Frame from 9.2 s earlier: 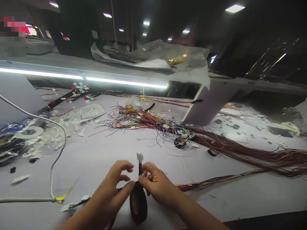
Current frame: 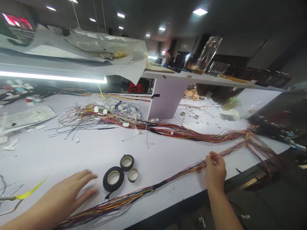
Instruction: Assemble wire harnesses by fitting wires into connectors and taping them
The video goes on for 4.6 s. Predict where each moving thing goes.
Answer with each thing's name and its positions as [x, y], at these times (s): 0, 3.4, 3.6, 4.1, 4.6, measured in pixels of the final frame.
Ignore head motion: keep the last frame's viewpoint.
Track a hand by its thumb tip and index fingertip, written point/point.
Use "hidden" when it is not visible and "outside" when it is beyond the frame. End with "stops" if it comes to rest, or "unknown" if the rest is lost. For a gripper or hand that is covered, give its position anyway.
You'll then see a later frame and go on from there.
small black tape roll: [127, 162] [211, 140] [218, 148] [216, 154] hidden
multicolored wire bundle with loose ends: [161, 185] [186, 154] [180, 168] [178, 167] [183, 166]
right hand: [199, 159]/[201, 155] [211, 138]/[208, 141] [221, 143]/[219, 147] [218, 151]/[215, 154] [206, 141]/[203, 140]

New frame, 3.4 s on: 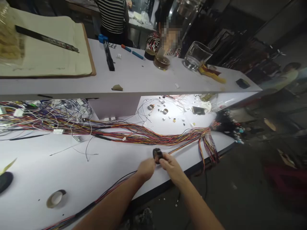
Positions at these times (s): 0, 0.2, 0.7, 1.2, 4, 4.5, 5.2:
small black tape roll: [157, 155] [163, 160] [160, 165] hidden [106, 159] stops
multicolored wire bundle with loose ends: [113, 188] [114, 188] [110, 190] [116, 188] [84, 192] [84, 198] [87, 195]
right hand: [150, 162]/[148, 163] [163, 162]/[160, 165] [157, 169]/[154, 171] [153, 155]/[152, 151] [82, 197]/[80, 196] [80, 200]/[81, 199] [81, 195]/[83, 193]

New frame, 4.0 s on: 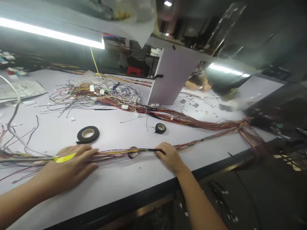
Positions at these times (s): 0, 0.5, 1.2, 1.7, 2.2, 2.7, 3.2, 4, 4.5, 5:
multicolored wire bundle with loose ends: [151, 150] [154, 152] [159, 148] [157, 147] [161, 149] [157, 146] [158, 148] [159, 145] [160, 146] [162, 148]
right hand: [150, 154]/[148, 154] [149, 156]/[149, 156] [151, 150]/[150, 151] [154, 150]/[150, 149] [156, 150]/[151, 151] [154, 150]/[152, 144] [156, 151]/[152, 149] [156, 149]/[152, 146] [156, 148]/[153, 149] [157, 147]/[154, 149]

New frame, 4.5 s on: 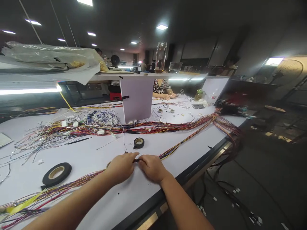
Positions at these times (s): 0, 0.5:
left hand: [122, 167]/[130, 158] [129, 166]/[135, 158]

